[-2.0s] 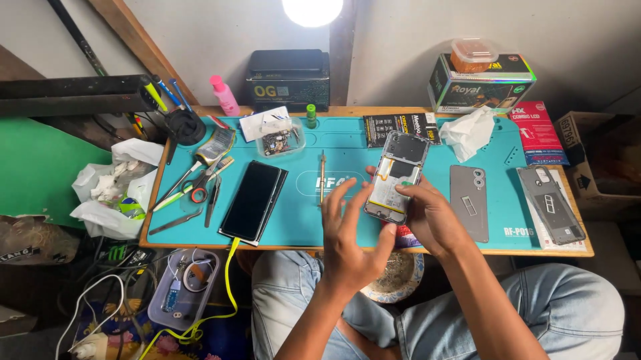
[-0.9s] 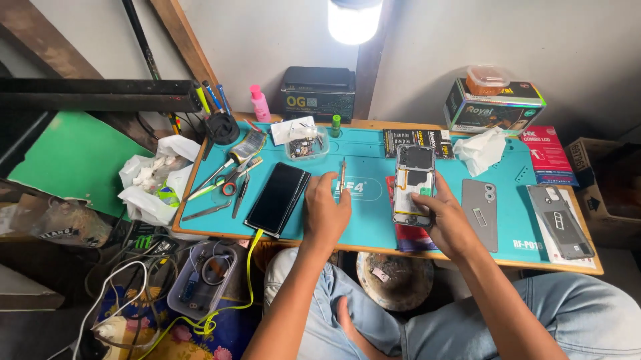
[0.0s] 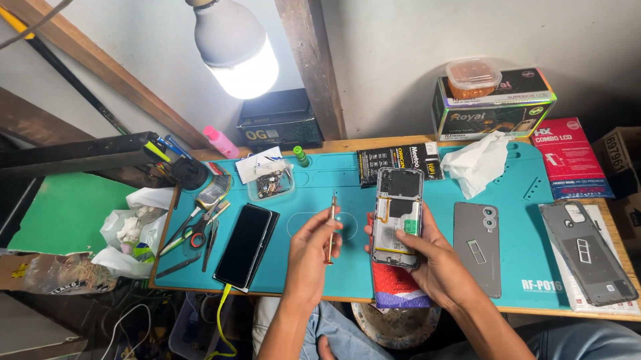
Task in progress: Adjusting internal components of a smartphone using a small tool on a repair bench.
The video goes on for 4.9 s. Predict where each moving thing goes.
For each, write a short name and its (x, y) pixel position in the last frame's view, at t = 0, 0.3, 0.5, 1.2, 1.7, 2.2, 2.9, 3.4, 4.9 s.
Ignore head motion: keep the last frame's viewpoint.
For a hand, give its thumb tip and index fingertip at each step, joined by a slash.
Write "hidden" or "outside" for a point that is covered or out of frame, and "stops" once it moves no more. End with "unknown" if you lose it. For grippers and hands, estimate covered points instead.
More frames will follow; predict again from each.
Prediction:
opened smartphone with exposed internals: (398, 217) (388, 220) (382, 223) (380, 220) (391, 216) (572, 187) (617, 197) outside (511, 214)
small metal precision screwdriver: (332, 229) (346, 234) (353, 240) (368, 232) (374, 219) (380, 237) (463, 244) (456, 237) (336, 248)
gray phone back cover with SIM tray: (477, 249) (477, 249) (477, 249) (477, 249) (477, 249) (477, 249) (477, 249) (498, 247) (385, 257)
left hand: (334, 226)/(340, 210) (354, 238)/(350, 216) (361, 240)/(361, 227) (375, 232)/(378, 222) (377, 226)/(381, 217) (415, 260)/(373, 230) (494, 272)/(447, 242) (489, 270)/(458, 250) (358, 260)/(353, 256)
right hand: (400, 237)/(400, 193) (391, 242)/(387, 198) (386, 246)/(384, 203) (384, 246)/(381, 203) (395, 242)/(391, 196) (555, 216)/(578, 157) (591, 224)/(628, 169) outside (502, 233)/(520, 189)

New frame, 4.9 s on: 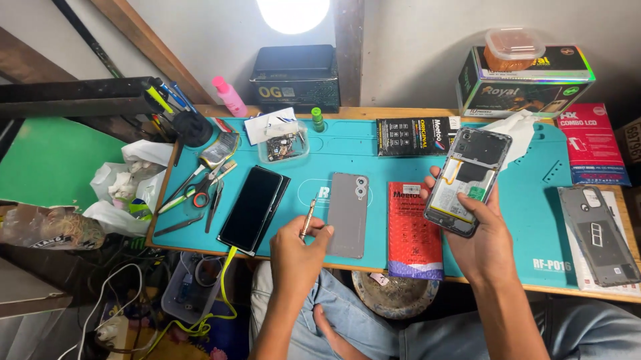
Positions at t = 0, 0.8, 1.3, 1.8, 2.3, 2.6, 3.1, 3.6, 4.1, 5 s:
opened smartphone with exposed internals: (468, 181) (474, 187) (346, 197) (345, 200) (344, 201) (343, 201) (340, 202) (340, 203) (341, 203) (349, 199)
small metal precision screwdriver: (307, 220) (325, 210) (286, 216) (315, 216) (312, 214) (312, 207) (323, 203) (324, 203) (324, 205) (305, 212)
gray phone back cover with SIM tray: (348, 215) (258, 220) stops
left hand: (329, 231)/(324, 228) (349, 222)/(345, 224) (284, 226)/(289, 210) (318, 213)/(321, 204) (316, 212)/(318, 204) (312, 213)/(318, 207) (322, 212)/(319, 208) (326, 209)/(317, 206) (324, 213)/(315, 196) (302, 226)/(305, 199)
right hand: (459, 198)/(476, 159) (461, 208)/(483, 160) (344, 216)/(351, 172) (345, 221)/(355, 177) (346, 224)/(354, 181) (348, 225)/(354, 182) (346, 224)/(351, 182) (346, 224)/(352, 181) (348, 225)/(353, 184) (345, 220)/(356, 175)

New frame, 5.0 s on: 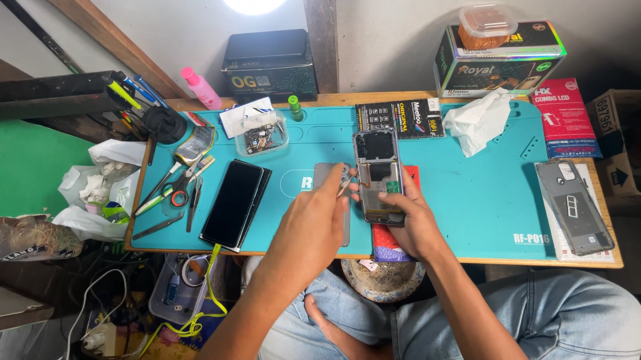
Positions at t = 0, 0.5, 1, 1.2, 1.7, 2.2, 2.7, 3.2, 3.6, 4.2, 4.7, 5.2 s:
small metal precision screwdriver: (343, 187) (347, 181) (351, 174) (347, 179) (352, 177) (351, 179) (352, 180) (349, 181) (306, 208) (331, 245) hidden hidden
left hand: (340, 201)/(341, 173) (314, 212)/(315, 211) (351, 178)/(353, 174) (352, 178)/(353, 175) (356, 183)/(347, 177) (350, 192)/(342, 177) (346, 189)/(342, 174) (349, 190)/(344, 184) (308, 214)/(306, 193) (343, 249)/(342, 251) (352, 292)/(359, 288) (366, 275)/(368, 275)

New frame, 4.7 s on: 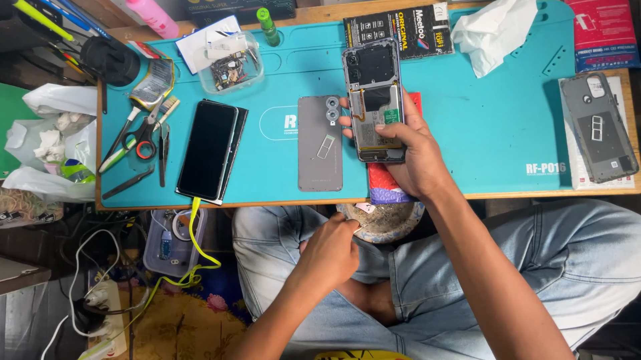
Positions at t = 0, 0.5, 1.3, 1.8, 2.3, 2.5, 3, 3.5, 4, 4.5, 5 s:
opened smartphone with exposed internals: (375, 102) (377, 101) (376, 102) (375, 105) (373, 106) (371, 106) (366, 110) (361, 114) stops
small metal precision screwdriver: hidden hidden (364, 227) (295, 176) (294, 143) (310, 130) (308, 126) (308, 123) (315, 122) (316, 117) (321, 120)
left hand: (348, 241)/(355, 236) (363, 221)/(366, 222) (358, 232)/(355, 236) (298, 175)/(302, 191) (290, 154)/(292, 114) (310, 133)/(316, 124) (312, 123)/(316, 113) (313, 131)/(306, 107) (324, 131)/(308, 121) (313, 125)/(308, 118) (316, 119)/(307, 128)
right hand: (377, 131)/(386, 70) (378, 131)/(390, 69) (378, 132)/(388, 70) (375, 132)/(386, 70) (374, 135)/(382, 73) (374, 133)/(380, 75) (371, 138)/(374, 82) (367, 144)/(371, 87) (367, 145)/(372, 85) (364, 146)/(369, 88) (362, 147)/(368, 89)

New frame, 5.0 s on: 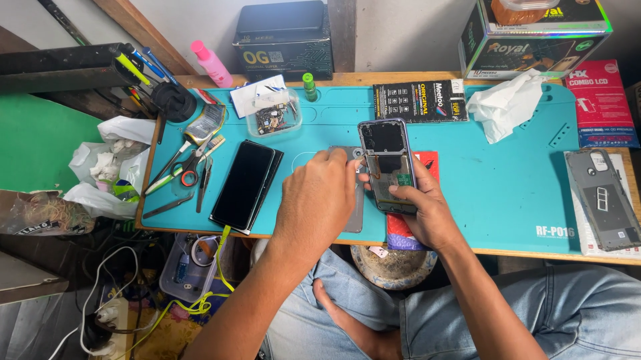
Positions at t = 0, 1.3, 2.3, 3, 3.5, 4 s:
small metal precision screwdriver: (356, 167) (362, 154) (322, 170) (335, 160) (341, 153) (344, 151)
left hand: (352, 166)/(342, 173) (361, 155)/(360, 153) (328, 176)/(333, 173) (340, 155)/(346, 149) (339, 166)/(338, 147) (338, 160)/(335, 154)

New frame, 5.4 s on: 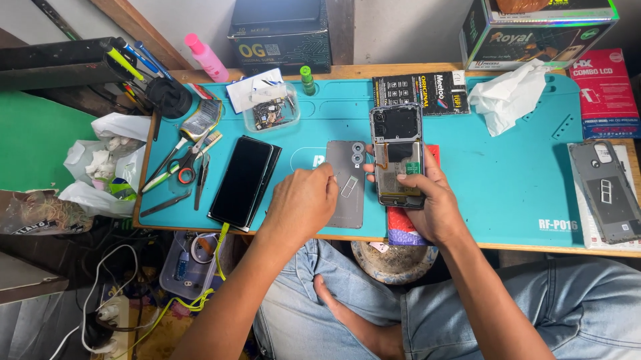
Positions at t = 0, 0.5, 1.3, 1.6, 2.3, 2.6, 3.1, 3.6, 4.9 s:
opened smartphone with exposed internals: (398, 156) (396, 155) (391, 159) (388, 160) (387, 162) (386, 163) (384, 162) (389, 159) (392, 157)
small metal precision screwdriver: hidden (332, 149) (339, 142) (346, 132) (344, 138) (344, 135) (343, 136) (339, 142) (349, 137)
left hand: (329, 178)/(328, 186) (327, 162)/(330, 143) (339, 143)/(343, 135) (333, 148)/(341, 137) (346, 147)/(332, 148) (337, 149)/(332, 143) (338, 144)/(328, 157) (337, 151)/(330, 154) (342, 142)/(349, 135)
right hand: (396, 180)/(405, 126) (396, 181)/(403, 128) (392, 185)/(393, 137) (387, 190)/(386, 141) (388, 190)/(392, 139) (388, 192)/(390, 140) (388, 190)/(389, 141) (390, 187)/(394, 135) (394, 183)/(397, 134)

